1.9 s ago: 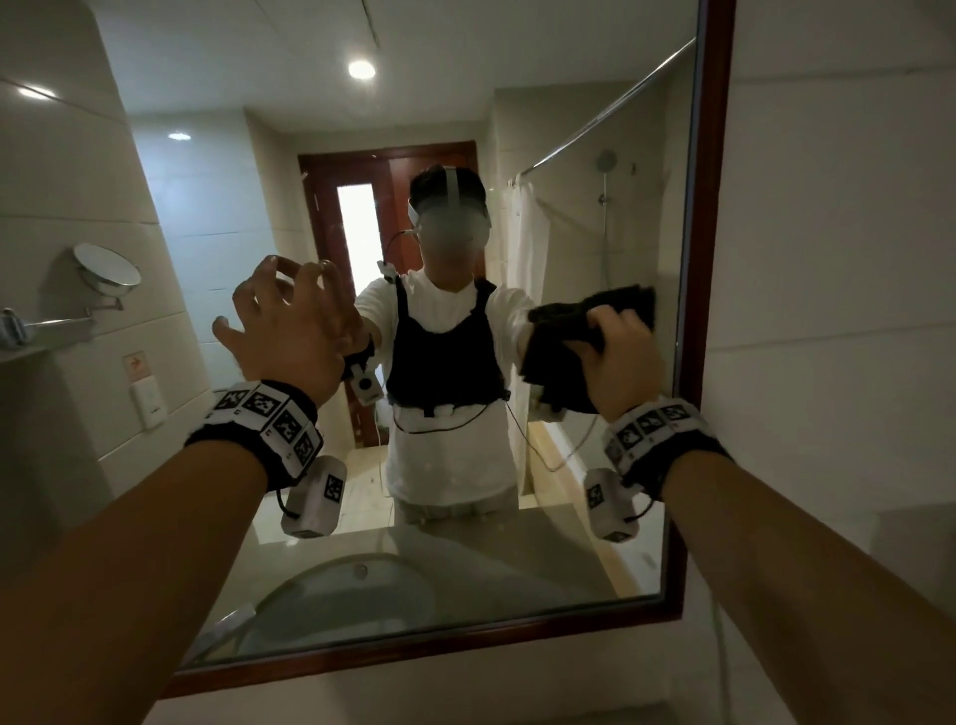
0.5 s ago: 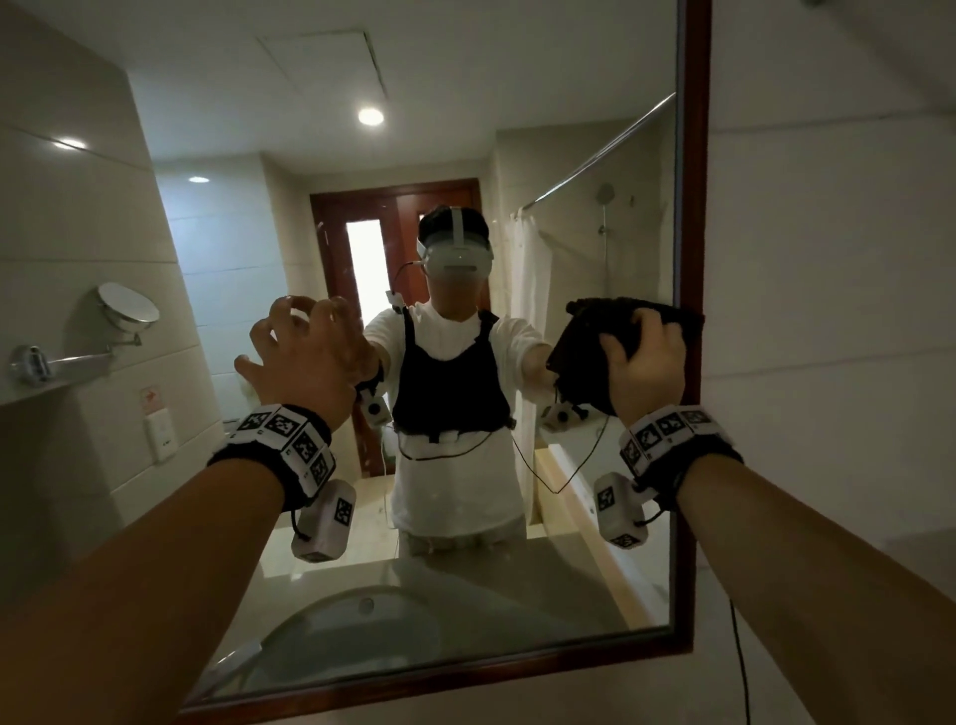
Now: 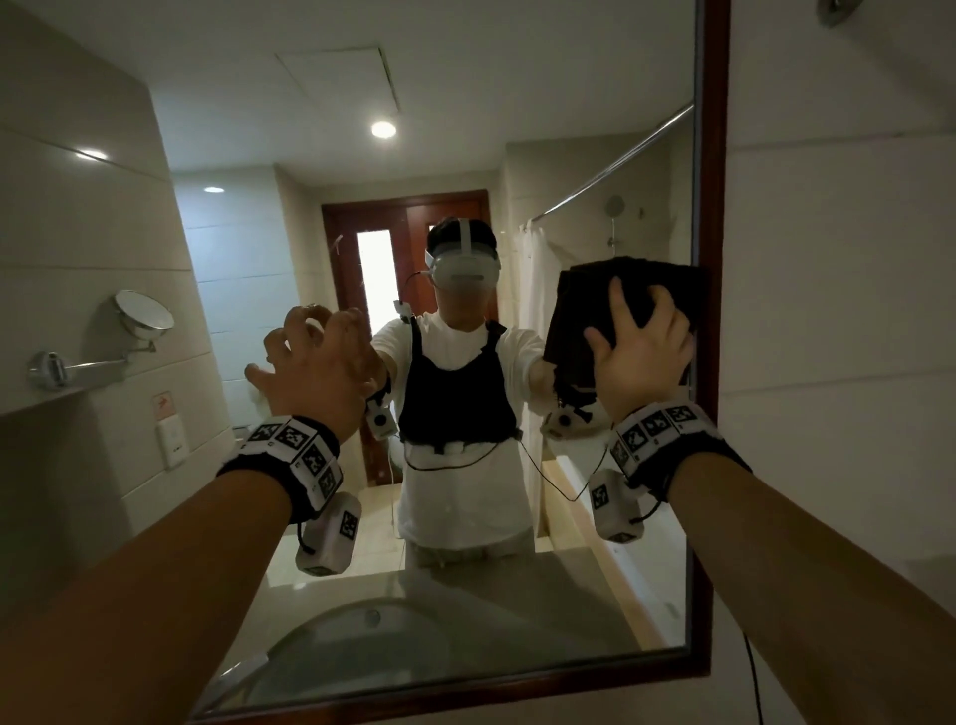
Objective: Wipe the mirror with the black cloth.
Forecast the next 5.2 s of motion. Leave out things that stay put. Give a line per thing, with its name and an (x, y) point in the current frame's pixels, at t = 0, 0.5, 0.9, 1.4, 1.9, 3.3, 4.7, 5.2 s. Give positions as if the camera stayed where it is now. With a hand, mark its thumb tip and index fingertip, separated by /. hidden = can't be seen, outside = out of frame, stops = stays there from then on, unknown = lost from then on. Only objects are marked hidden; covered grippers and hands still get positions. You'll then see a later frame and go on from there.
black cloth: (623, 321) (536, 250) (408, 244) (376, 339) (342, 241) (358, 381) (525, 465) (404, 539)
left hand: (365, 392)/(345, 325) (350, 391)/(346, 323) (315, 385)/(310, 313) (298, 364)/(292, 316) (249, 397)/(241, 335) (250, 427)/(246, 375) (317, 486)/(281, 450) (315, 486)/(284, 447)
right hand: (592, 329)/(619, 283) (503, 270)/(517, 216) (380, 278)/(374, 225) (359, 372)/(335, 327) (326, 287)/(301, 236) (338, 391)/(331, 365) (505, 478)/(516, 458) (383, 580)/(374, 563)

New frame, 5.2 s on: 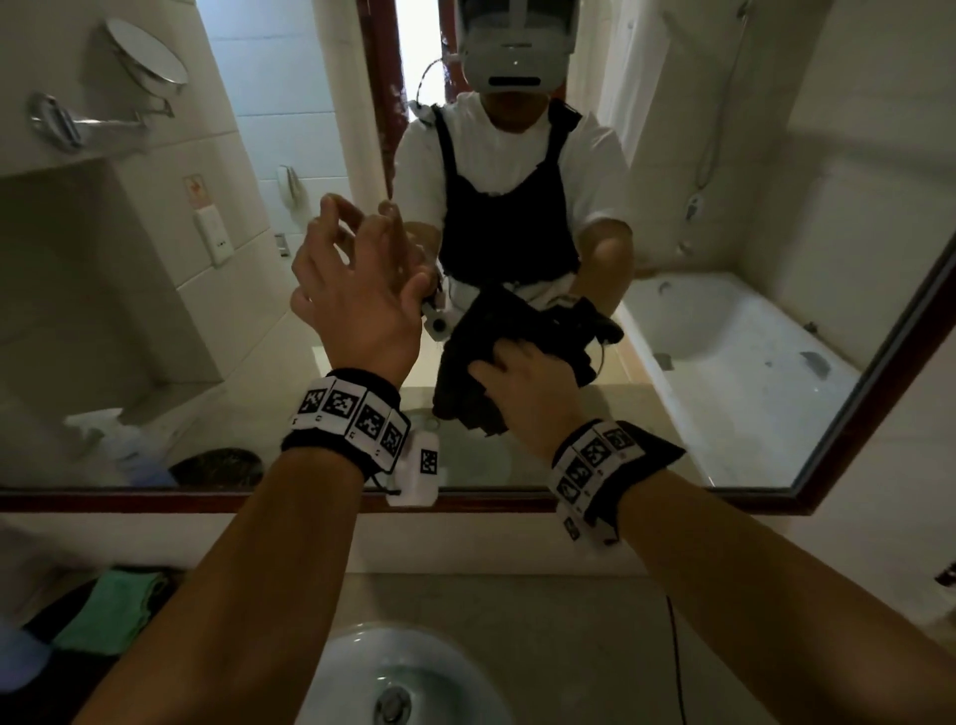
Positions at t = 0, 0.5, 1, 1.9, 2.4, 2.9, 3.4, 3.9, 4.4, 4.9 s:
black cloth: (515, 356) (575, 207) (545, 296) (614, 310) (811, 258) (720, 285) (809, 289) (789, 356) (750, 407) (818, 332)
left hand: (420, 280)/(380, 224) (417, 280)/(381, 223) (420, 279)/(382, 221) (499, 298)/(481, 224) (509, 298)/(487, 224) (502, 302)/(481, 227) (559, 320)/(539, 241) stops
right hand: (490, 396)/(481, 377) (547, 229)/(554, 198) (517, 308)/(507, 289) (595, 334)/(585, 312) (785, 274)/(796, 247) (702, 309)/(699, 285) (795, 304)/(799, 281) (780, 377)/(781, 353) (745, 431)/(742, 410) (806, 349)/(811, 327)

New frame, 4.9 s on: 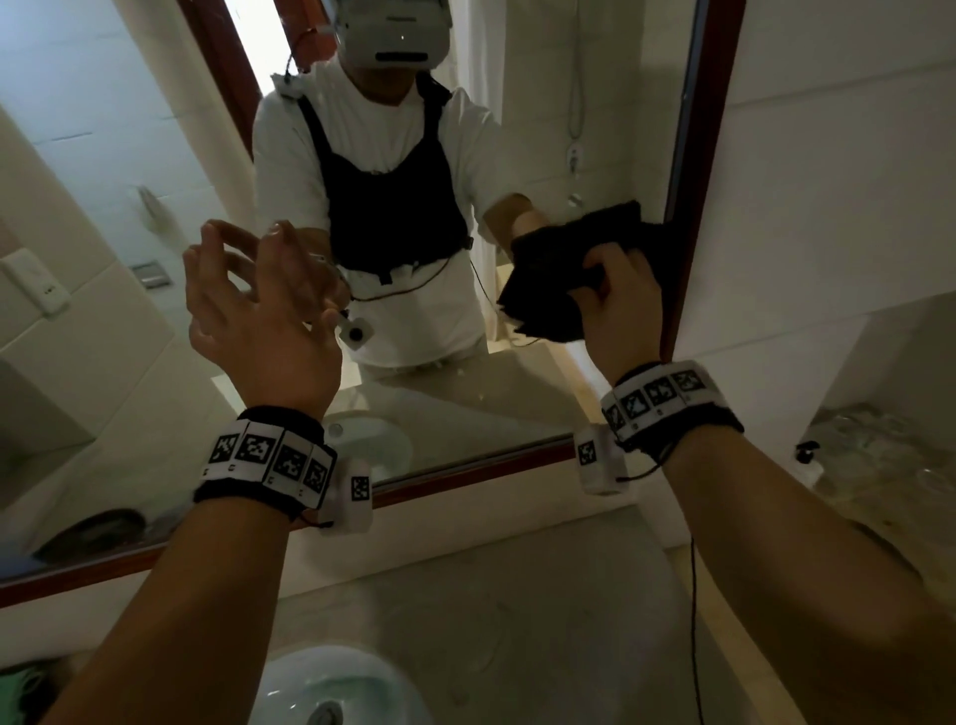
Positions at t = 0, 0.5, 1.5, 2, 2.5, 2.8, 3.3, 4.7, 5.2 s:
black cloth: (590, 272) (576, 365) (604, 162) (426, 250) (456, 341) (504, 328) (481, 369) (484, 322) (530, 399)
left hand: (330, 311)/(269, 233) (333, 305)/(269, 234) (332, 314)/(272, 235) (302, 336)/(266, 266) (305, 354)/(236, 286) (310, 347)/(236, 289) (308, 347)/(236, 289) (311, 352)/(234, 289) (315, 344)/(233, 287)
right hand: (584, 290)/(584, 268) (576, 383)/(571, 367) (579, 164)/(604, 124) (399, 283)/(399, 248) (445, 374)/(437, 359) (503, 353)/(499, 341) (476, 396)/(475, 379) (473, 346)/(475, 328) (524, 422)/(522, 407)

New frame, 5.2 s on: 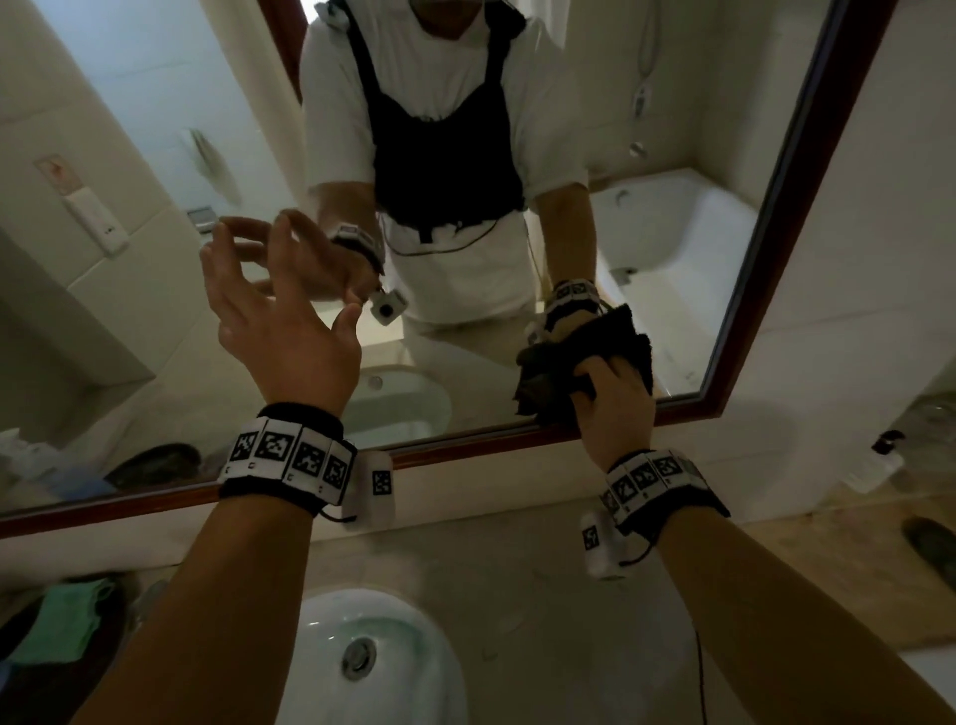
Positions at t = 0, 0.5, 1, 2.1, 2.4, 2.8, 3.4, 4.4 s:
black cloth: (586, 366) (655, 358) (608, 359) (686, 274) (694, 238) (556, 201) (383, 259) (345, 349)
left hand: (360, 293)/(275, 225) (361, 301)/(275, 227) (394, 302)/(326, 239) (392, 306)/(326, 241) (362, 326)/(329, 243) (321, 332)/(292, 259) (223, 357)/(160, 283) (228, 350)/(159, 286)
right hand: (577, 391)/(577, 374) (659, 380)/(660, 369) (602, 379)/(602, 364) (677, 287)/(691, 265) (675, 241)/(720, 215) (520, 220)/(568, 171) (337, 278)/(362, 232) (331, 388)/(321, 365)

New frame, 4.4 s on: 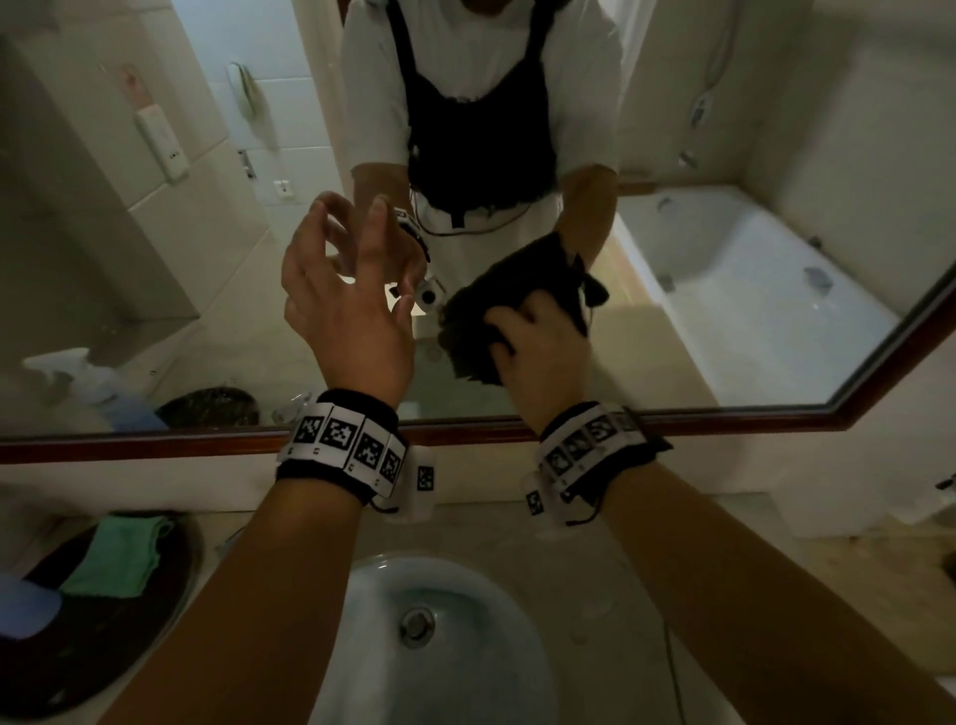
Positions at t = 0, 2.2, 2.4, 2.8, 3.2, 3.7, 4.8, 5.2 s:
black cloth: (520, 309) (562, 388) (624, 381) (533, 385) (469, 382) (556, 363) (445, 77) (452, 284)
left hand: (406, 293)/(368, 211) (432, 365)/(377, 314) (435, 375)/(387, 313) (379, 391)/(365, 321) (336, 400)/(330, 322) (342, 381)/(325, 316) (253, 204)/(195, 81) (261, 203)/(194, 79)
right hand: (496, 349)/(491, 323) (542, 415)/(547, 383) (600, 407)/(620, 381) (507, 410)/(525, 382) (449, 409)/(459, 381) (534, 386)/(550, 358) (404, 98)/(428, 30) (434, 313)/(436, 293)

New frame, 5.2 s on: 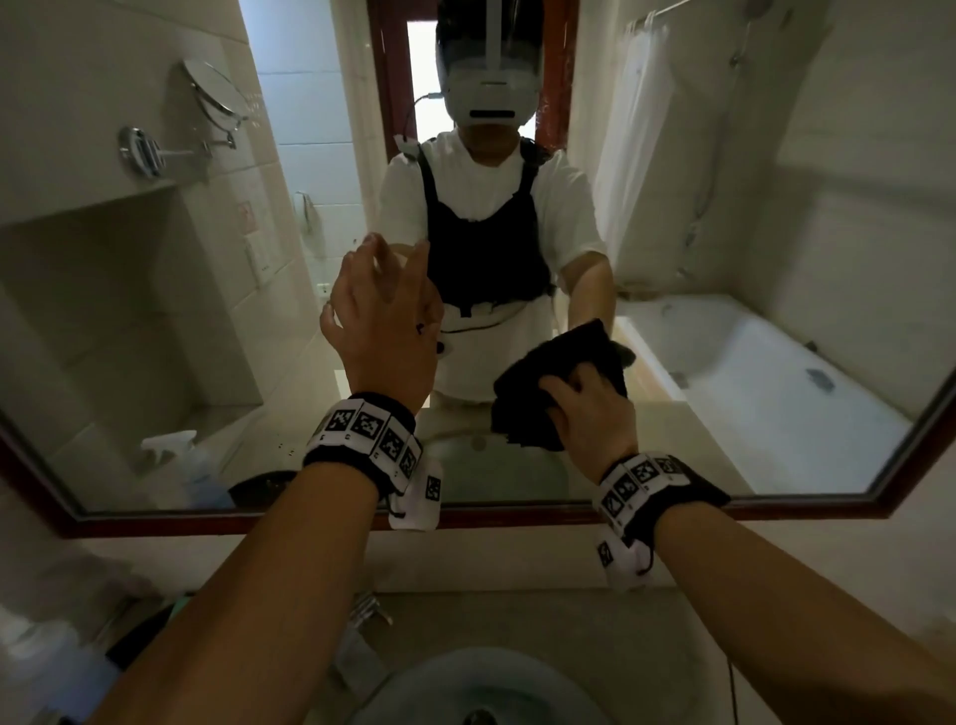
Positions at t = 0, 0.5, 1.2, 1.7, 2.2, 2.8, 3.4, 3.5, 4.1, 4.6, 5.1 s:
black cloth: (560, 384) (592, 245) (560, 368) (579, 167) (586, 152) outside (651, 9) outside (568, 194) (554, 346) (542, 414)
left hand: (431, 324)/(416, 250) (429, 327)/(415, 250) (433, 321)/(418, 248) (431, 222)/(413, 136) (427, 238)/(408, 136) (426, 240)/(407, 138) (425, 237)/(408, 134) (425, 239)/(405, 137) (427, 242)/(409, 144) (409, 366)/(395, 293) (388, 397)/(387, 338)
right hand: (548, 406)/(544, 390) (556, 254)/(571, 215) (550, 389)/(544, 366) (555, 203)/(556, 150) (543, 199)/(534, 126) (524, 63)/outside (601, 53)/outside outside (530, 237)/(523, 165) (532, 376)/(524, 332) (518, 444)/(524, 403)

